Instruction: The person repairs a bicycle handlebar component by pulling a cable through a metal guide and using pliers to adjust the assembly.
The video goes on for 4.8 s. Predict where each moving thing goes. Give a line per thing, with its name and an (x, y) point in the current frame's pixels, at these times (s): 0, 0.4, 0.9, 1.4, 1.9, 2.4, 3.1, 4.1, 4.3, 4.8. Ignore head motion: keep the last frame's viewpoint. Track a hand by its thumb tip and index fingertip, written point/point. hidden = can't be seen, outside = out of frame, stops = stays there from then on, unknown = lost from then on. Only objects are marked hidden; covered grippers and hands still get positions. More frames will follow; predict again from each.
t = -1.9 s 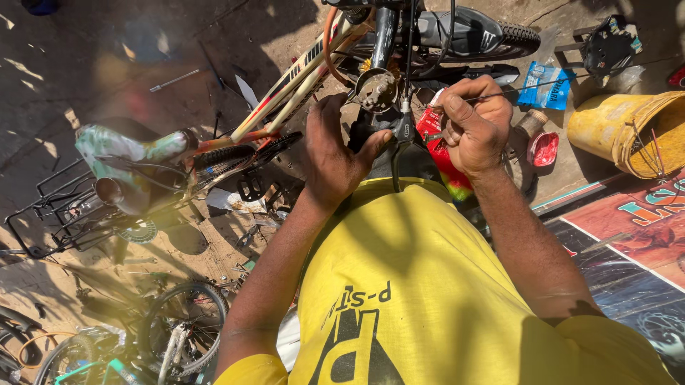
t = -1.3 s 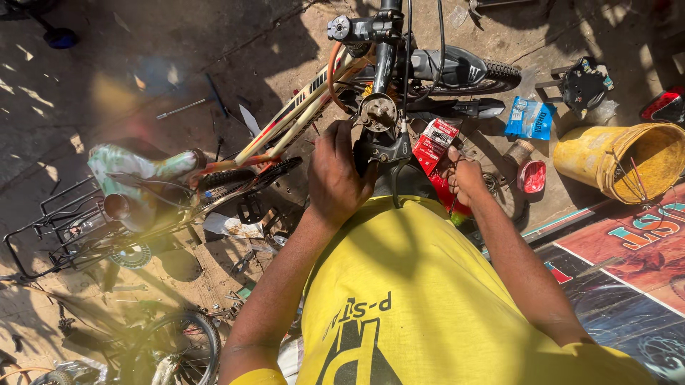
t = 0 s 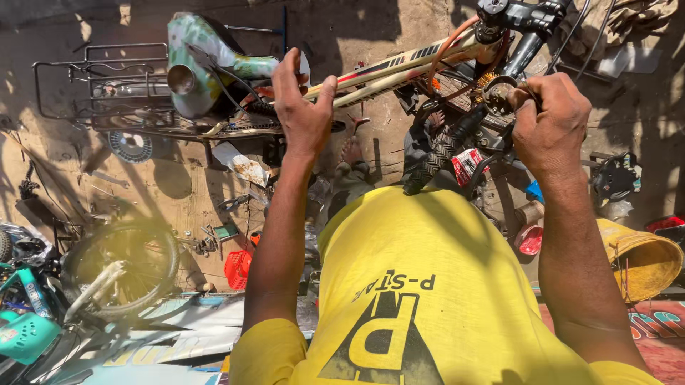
cream and orange bicycle: (369, 81) (353, 85) (368, 79) (392, 76) (399, 95) (388, 93) (409, 80) (408, 82) (389, 86) (367, 100)
chrome bell dome: (181, 78) (177, 83) (213, 67) (264, 44) (469, 91) (510, 87) (505, 93) (498, 110) (499, 108) (493, 106)
small steel wrench: hidden hidden hidden hidden hidden (564, 120) (564, 138) hidden hidden hidden
left hand: (330, 81)/(294, 50) (189, 94)/(165, 79) (206, 88)/(185, 67) (279, 55)/(254, 28) (482, 107)/(474, 67) (514, 112)/(513, 59) (507, 126)/(510, 67) (496, 133)/(509, 82) stops
right hand: (517, 93)/(522, 98) (511, 92)/(525, 98) (520, 100)/(516, 91) (524, 96)/(522, 93) (531, 105)/(534, 96) (535, 119)/(538, 107) (535, 136)/(539, 127) (519, 114)/(513, 98) (514, 111)/(511, 97) (501, 118)/(505, 97)

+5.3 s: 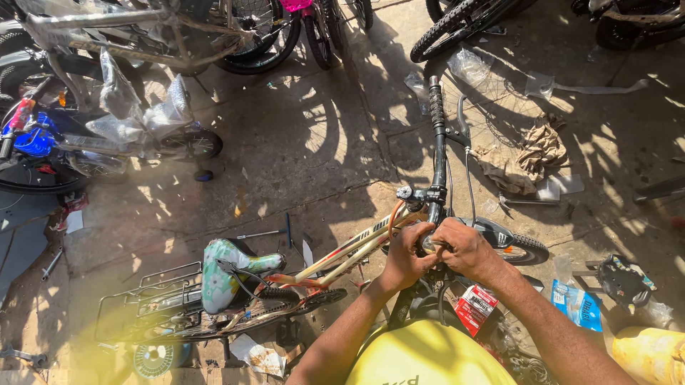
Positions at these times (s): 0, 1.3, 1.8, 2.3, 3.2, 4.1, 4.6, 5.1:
cream and orange bicycle: (342, 255) (355, 249) (358, 248) (361, 248) (366, 244) (361, 247) stops
small steel wrench: hidden hidden hidden hidden (473, 229) (464, 233) (458, 236) (450, 243)
left hand: (440, 256)/(430, 225) (435, 260)/(432, 223) (437, 262)/(431, 224) (437, 262)/(430, 224) (438, 284)/(414, 243) (436, 277)/(411, 239) (441, 267)/(418, 225) (441, 257)/(427, 223)
right hand: (439, 248)/(434, 239) (438, 244)/(443, 235) (429, 243)/(442, 237) (436, 244)/(442, 236) (475, 239)/(473, 232) (436, 265)/(434, 229) (464, 243)/(459, 231) (449, 242)/(441, 236)

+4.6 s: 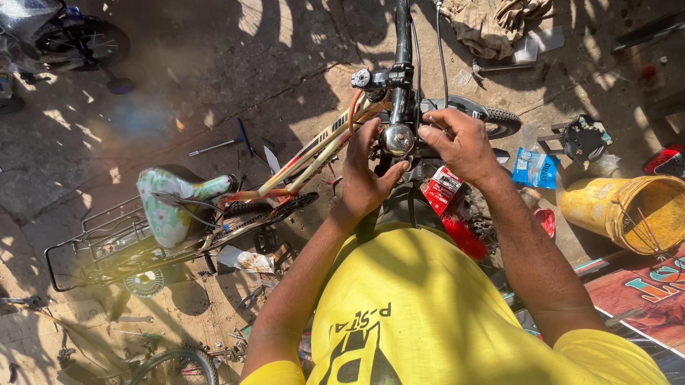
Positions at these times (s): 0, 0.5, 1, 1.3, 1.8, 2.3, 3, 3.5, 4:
small steel wrench: (424, 125) (414, 136) (405, 147) (410, 130) (407, 101) (402, 115) (405, 156) (410, 138) (423, 127)
right hand: (431, 132)/(424, 119) (413, 135)/(403, 128) (407, 156)/(410, 161) (420, 138)/(414, 117) (399, 106)/(403, 70) (397, 115)/(401, 87) (407, 166)/(408, 146) (418, 139)/(414, 139) (436, 132)/(428, 129)

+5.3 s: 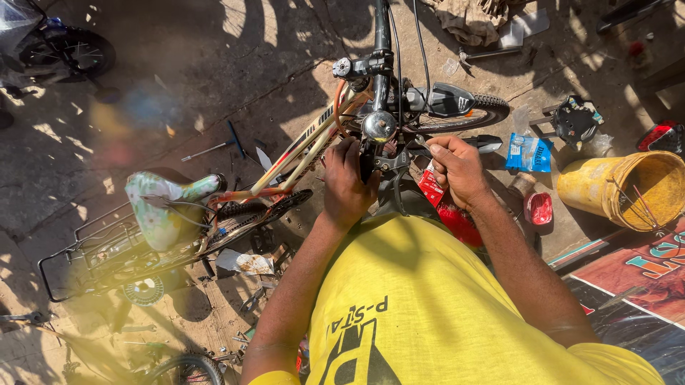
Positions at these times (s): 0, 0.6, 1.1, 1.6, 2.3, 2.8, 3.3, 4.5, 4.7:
cream and orange bicycle: (295, 158) (294, 159) (291, 153) (308, 141) (318, 147) (283, 153) (302, 136) (320, 139) (316, 142)
small steel wrench: (425, 145) (435, 143) (477, 139) (492, 148) (440, 62) (354, 103) hidden hidden hidden
metal pliers: (171, 205) (171, 205) (171, 205) (171, 205) (171, 205) (171, 205) (185, 192) (400, 91) (401, 83)
left hand: (375, 170)/(355, 137) (381, 171)/(358, 142) (364, 106)/(409, 119) (354, 88)/(399, 95) (433, 78)/(420, 66) (360, 97)/(360, 97) (197, 184)/(174, 205) (398, 66)/(395, 51) (375, 61)/(385, 48)
right hand: (432, 146)/(428, 143) (444, 150)/(439, 142) (481, 152)/(479, 142) (496, 158)/(493, 148) (460, 66)/(460, 58) (473, 43)/(481, 18) (496, 5)/outside (392, 152)/(401, 68) (410, 136)/(410, 77)

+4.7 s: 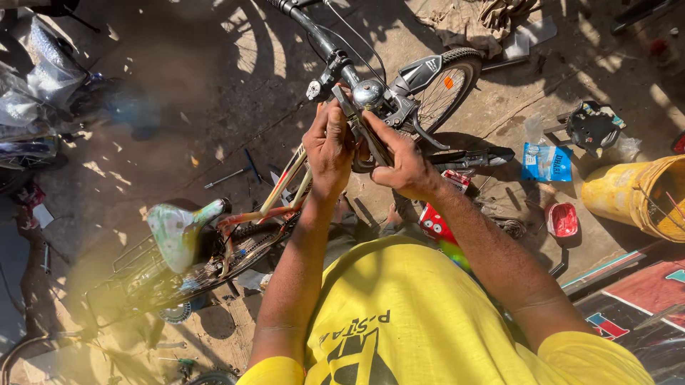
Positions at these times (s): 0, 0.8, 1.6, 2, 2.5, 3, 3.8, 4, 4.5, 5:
cream and orange bicycle: (289, 180) (270, 178) (274, 173) (270, 176) (272, 175) (267, 168) (275, 162) (285, 147) (300, 151) (306, 160)
chrome bell dome: (368, 93) (353, 116) (352, 116) (355, 121) (356, 116) (355, 111) (355, 117) (352, 127) (361, 124) (368, 139)
metal pliers: (359, 123) (391, 118) (426, 90) (378, 134) (432, 94) (403, 67) (427, 101) (415, 145) (439, 186) (466, 207)
left hand: (333, 107)/(344, 93) (336, 95)/(366, 100) (329, 98)/(364, 105) (330, 95)/(362, 104) (326, 94)/(363, 105) (328, 91)/(363, 100) (328, 118)/(355, 99) (323, 122)/(354, 110) (337, 123)/(361, 107) (342, 127)/(363, 117)
right hand: (375, 167)/(371, 115) (404, 130)/(434, 87) (403, 137)/(437, 95) (368, 170)/(381, 112) (404, 142)/(444, 82) (387, 121)/(425, 66) (417, 147)/(418, 130) (403, 178)/(407, 164) (429, 177)/(431, 163) (442, 156)/(435, 153)

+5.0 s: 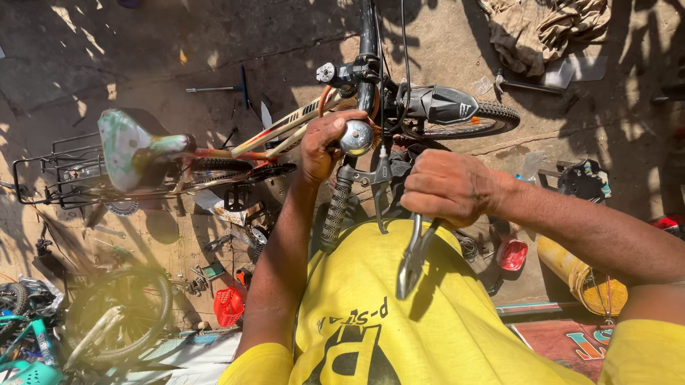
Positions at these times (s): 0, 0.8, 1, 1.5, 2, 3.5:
cream and orange bicycle: (284, 130) (277, 136) (274, 132) (273, 121) (271, 120) (265, 127)
chrome bell dome: (356, 137) (351, 137) (357, 130) (364, 120) (364, 120) (359, 124)
metal pliers: (414, 255) (397, 224) (384, 225) (375, 208) (371, 206) (391, 122)
left hand: (335, 114)/(362, 111) (320, 108)/(358, 109) (318, 119)/(342, 109) (325, 124)/(367, 139) (328, 132)/(362, 143) (373, 143)/(358, 101)
right hand: (417, 193)/(410, 189) (420, 189)/(412, 180) (388, 213)/(385, 199) (371, 212)/(371, 189) (370, 207)/(370, 187) (431, 123)/(403, 96)

